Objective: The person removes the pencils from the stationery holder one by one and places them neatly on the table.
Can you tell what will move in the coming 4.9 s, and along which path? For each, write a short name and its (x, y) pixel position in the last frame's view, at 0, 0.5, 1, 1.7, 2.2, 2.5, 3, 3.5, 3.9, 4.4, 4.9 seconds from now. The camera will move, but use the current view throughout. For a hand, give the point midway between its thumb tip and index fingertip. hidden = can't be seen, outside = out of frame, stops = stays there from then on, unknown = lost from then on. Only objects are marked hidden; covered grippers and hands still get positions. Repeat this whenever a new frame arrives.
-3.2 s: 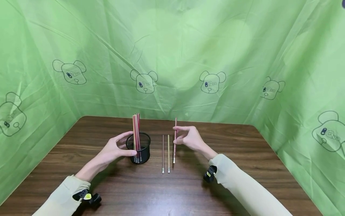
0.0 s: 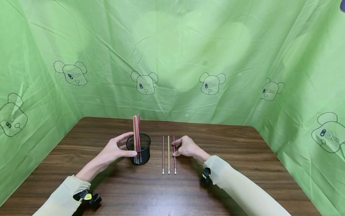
right hand: (171, 151) (171, 149) (171, 146) (163, 142) (154, 137) (147, 136) (140, 137) stops

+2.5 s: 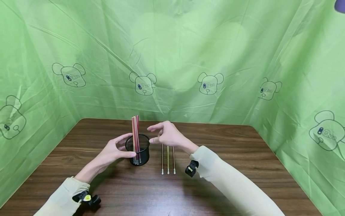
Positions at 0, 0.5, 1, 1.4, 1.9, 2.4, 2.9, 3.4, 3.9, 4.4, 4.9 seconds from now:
red pencil: hidden hidden hidden hidden (140, 138) (141, 138) (141, 136) (144, 129) (147, 126) (150, 119) (156, 118)
right hand: (146, 136) (139, 138) (136, 137) (134, 137) (136, 136) (136, 137) (136, 135) (140, 127) (143, 123) (146, 116) (153, 115)

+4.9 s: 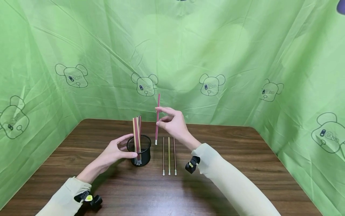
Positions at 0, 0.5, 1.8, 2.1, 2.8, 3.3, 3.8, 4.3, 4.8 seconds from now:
red pencil: (158, 119) (166, 128) (182, 150) (181, 151) (181, 153) stops
right hand: (154, 116) (163, 124) (180, 147) (179, 148) (178, 150) (178, 150) stops

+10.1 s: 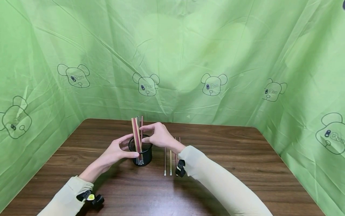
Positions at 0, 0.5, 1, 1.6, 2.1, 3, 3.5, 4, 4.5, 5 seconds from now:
pink pencil: (142, 137) (142, 138) (145, 134) (147, 132) (147, 129) (152, 120) (163, 125) (174, 134) (183, 144) (187, 150)
right hand: (138, 135) (138, 136) (141, 131) (143, 128) (143, 125) (148, 114) (160, 120) (172, 129) (181, 139) (185, 145)

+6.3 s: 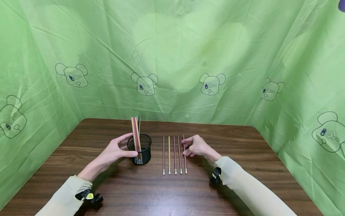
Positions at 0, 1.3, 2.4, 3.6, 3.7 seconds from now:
right hand: (182, 150) (181, 150) (182, 147) (157, 136) (154, 135)

